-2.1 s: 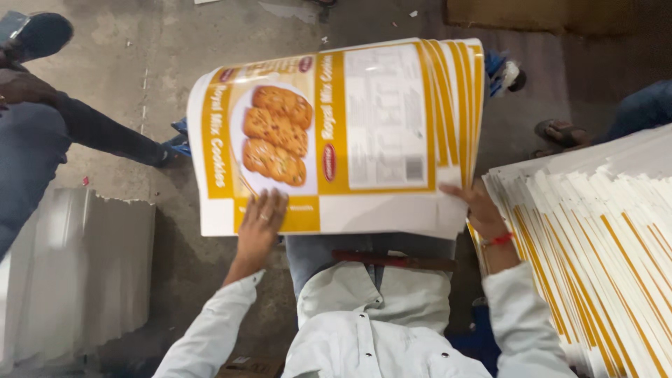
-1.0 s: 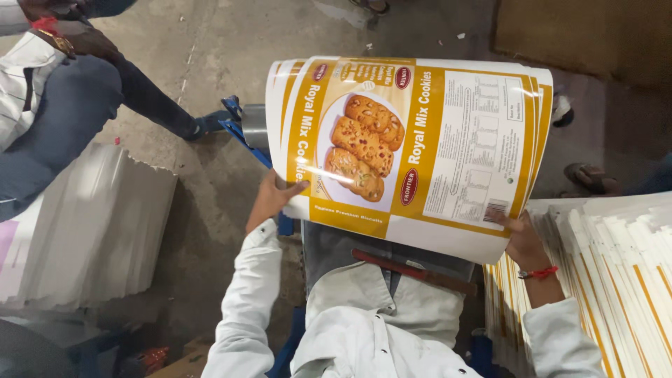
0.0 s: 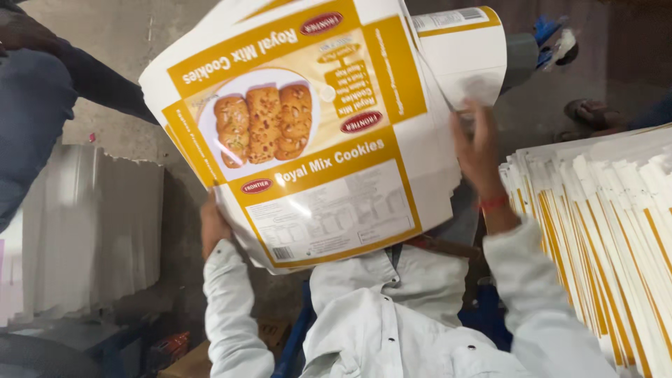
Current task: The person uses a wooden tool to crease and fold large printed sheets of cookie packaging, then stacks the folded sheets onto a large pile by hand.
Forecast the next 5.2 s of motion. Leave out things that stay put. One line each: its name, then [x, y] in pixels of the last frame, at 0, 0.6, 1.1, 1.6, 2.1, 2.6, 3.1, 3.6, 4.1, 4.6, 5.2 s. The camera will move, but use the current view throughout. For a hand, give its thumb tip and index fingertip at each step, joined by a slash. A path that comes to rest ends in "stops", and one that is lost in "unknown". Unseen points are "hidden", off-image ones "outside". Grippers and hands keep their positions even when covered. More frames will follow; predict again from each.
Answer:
first bundle of printed cookie packaging sheets: [310, 136] [312, 122] [326, 66] [385, 91] [378, 93] [433, 84] [406, 78] [400, 98] [395, 112] [411, 74] [417, 61]
left hand: [215, 190]/[225, 183] [219, 176]/[204, 163] [356, 146]/[368, 135] [409, 181]/[408, 171] [365, 160]/[364, 146] [350, 76]/[297, 37] [246, 112]/[241, 95] [230, 94]/[207, 59] [180, 58]/[184, 57] [271, 84]/[262, 74] [305, 135]/[301, 126]
right hand: [439, 137]/[444, 121] [437, 106]/[434, 91] [487, 16]/outside [388, 114]/[381, 70] [442, 9]/outside [476, 150]/[478, 140] [568, 115]/[576, 94] [599, 83]/[633, 46] [596, 61]/[613, 29] [594, 35]/[620, 11] [480, 168]/[495, 156]

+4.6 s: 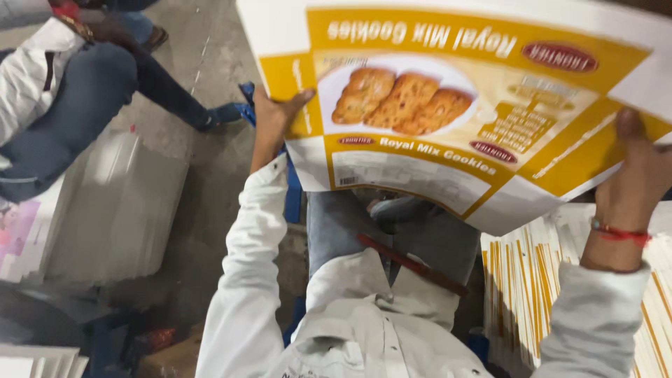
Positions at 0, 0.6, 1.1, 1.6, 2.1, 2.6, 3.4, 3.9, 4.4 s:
first bundle of printed cookie packaging sheets: [441, 116] [443, 102] [423, 109] [340, 152] outside outside hidden hidden hidden
long red tool with wooden handle: [413, 265] [413, 265] [413, 265] [413, 265] hidden hidden [379, 264] [419, 283] [488, 149]
roll of printed cookie packaging on a grey roller: [391, 121] [391, 121] [391, 121] [391, 121] [391, 121] [391, 121] [391, 121] [377, 120] [369, 115]
left hand: [306, 97]/[299, 86] [325, 150]/[322, 141] [321, 174]/[314, 165] [220, 234]/[195, 223] outside outside [34, 287]/outside [353, 69]/[342, 60] [352, 84]/[335, 66]
right hand: [614, 116]/[640, 100] [483, 213]/[498, 204] [484, 212]/[492, 205] [449, 242]/[457, 222] [178, 275]/[180, 224] [0, 335]/[10, 312] [384, 299]/[388, 283] [419, 282]/[418, 265] [491, 152]/[480, 156]

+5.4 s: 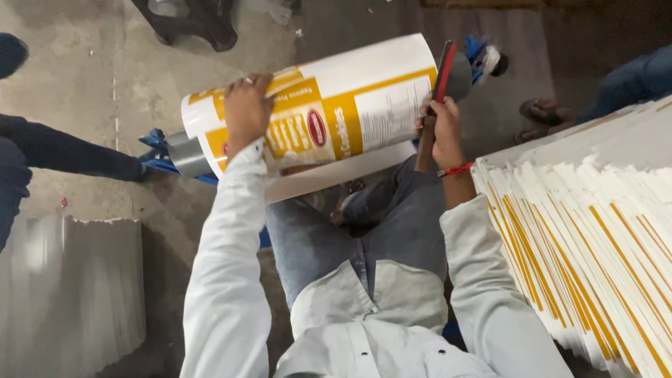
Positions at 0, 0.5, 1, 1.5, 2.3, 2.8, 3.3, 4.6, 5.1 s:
second bundle of printed cookie packaging sheets: [247, 89] [311, 89] [281, 89] [310, 89] [289, 67] [307, 101] [291, 75] [302, 95] [302, 100]
long red tool with wooden handle: [436, 105] [361, 177] [436, 109] [377, 166] [403, 135] [374, 171] [434, 110] [352, 186] [400, 138]
roll of printed cookie packaging on a grey roller: [315, 113] [318, 145] [318, 128] [325, 134] [324, 121] [325, 152] [324, 122] [342, 139] [325, 146]
left hand: [270, 100]/[268, 76] [289, 150]/[276, 112] [275, 115]/[266, 89] [278, 130]/[267, 93] [247, 100]/[249, 79] [279, 150]/[271, 114] [270, 98]/[263, 78] [270, 140]/[260, 111] [277, 135]/[264, 103]
right hand: [434, 101]/[430, 100] [350, 160]/[349, 161] [437, 100]/[435, 106] [374, 160]/[370, 157] [397, 126]/[399, 135] [371, 140]/[373, 143] [428, 99]/[428, 106] [341, 168]/[339, 169] [402, 116]/[400, 118]

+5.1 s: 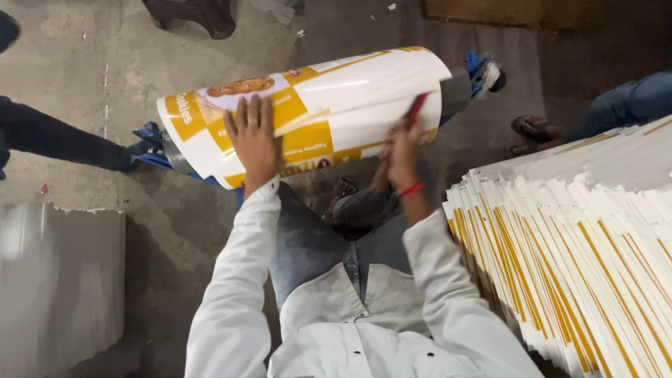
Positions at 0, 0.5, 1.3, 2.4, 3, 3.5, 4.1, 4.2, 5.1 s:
second bundle of printed cookie packaging sheets: [304, 97] [283, 61] [281, 65] [290, 91] [280, 68] [297, 103] [294, 107] [296, 108] [298, 136]
long red tool with wooden handle: [399, 142] [399, 124] [391, 129] [418, 118] [407, 120] [373, 174] [378, 264] stops
roll of printed cookie packaging on a grey roller: [320, 145] [309, 117] [313, 120] [312, 149] [312, 116] [316, 156] [330, 151] [329, 152] hidden
left hand: [276, 130]/[265, 97] [247, 85]/[245, 71] [255, 100]/[242, 72] [267, 127]/[251, 95] [248, 94]/[243, 77] [277, 146]/[268, 120] [262, 145]/[264, 120] [265, 145]/[267, 121] [289, 248]/[287, 224]
right hand: [402, 119]/[400, 121] [390, 120]/[391, 121] [385, 126]/[387, 133] [408, 106]/[411, 111] [406, 106]/[403, 121] [369, 149]/[372, 160] [379, 250]/[376, 241] [409, 173]/[401, 183] [420, 181]/[421, 177]

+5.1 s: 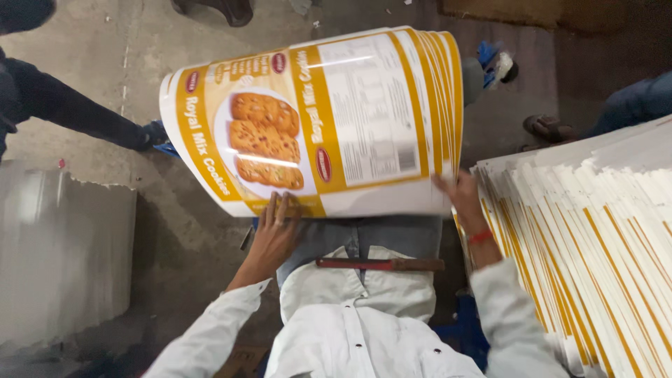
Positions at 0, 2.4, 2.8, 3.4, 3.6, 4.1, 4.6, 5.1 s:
second bundle of printed cookie packaging sheets: [315, 124] [258, 78] [325, 105] [372, 130] [364, 121] [435, 103] [406, 150] [349, 150]
left hand: [299, 233]/[298, 209] [220, 148]/[209, 126] [346, 150]/[353, 145] [362, 205]/[361, 205] [358, 200]/[355, 196] [449, 150]/[412, 70] [289, 97]/[294, 80] [164, 135]/[163, 111]

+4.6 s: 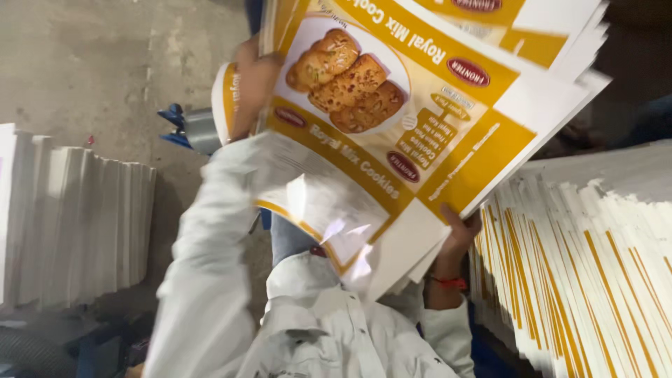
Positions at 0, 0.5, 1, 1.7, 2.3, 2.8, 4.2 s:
second bundle of printed cookie packaging sheets: [404, 121] [337, 112] [351, 141] [377, 99] [369, 85] [327, 60] outside
left hand: [284, 60]/[290, 43] [150, 90]/[150, 66] [149, 101]/[143, 68] [148, 23]/[156, 11] [259, 153]/[258, 140] [285, 186]/[277, 176] outside
right hand: [447, 210]/[462, 194] [528, 129]/[560, 84] [549, 117]/[585, 77] [563, 36]/outside [490, 125]/[494, 112] [461, 150]/[469, 140] outside

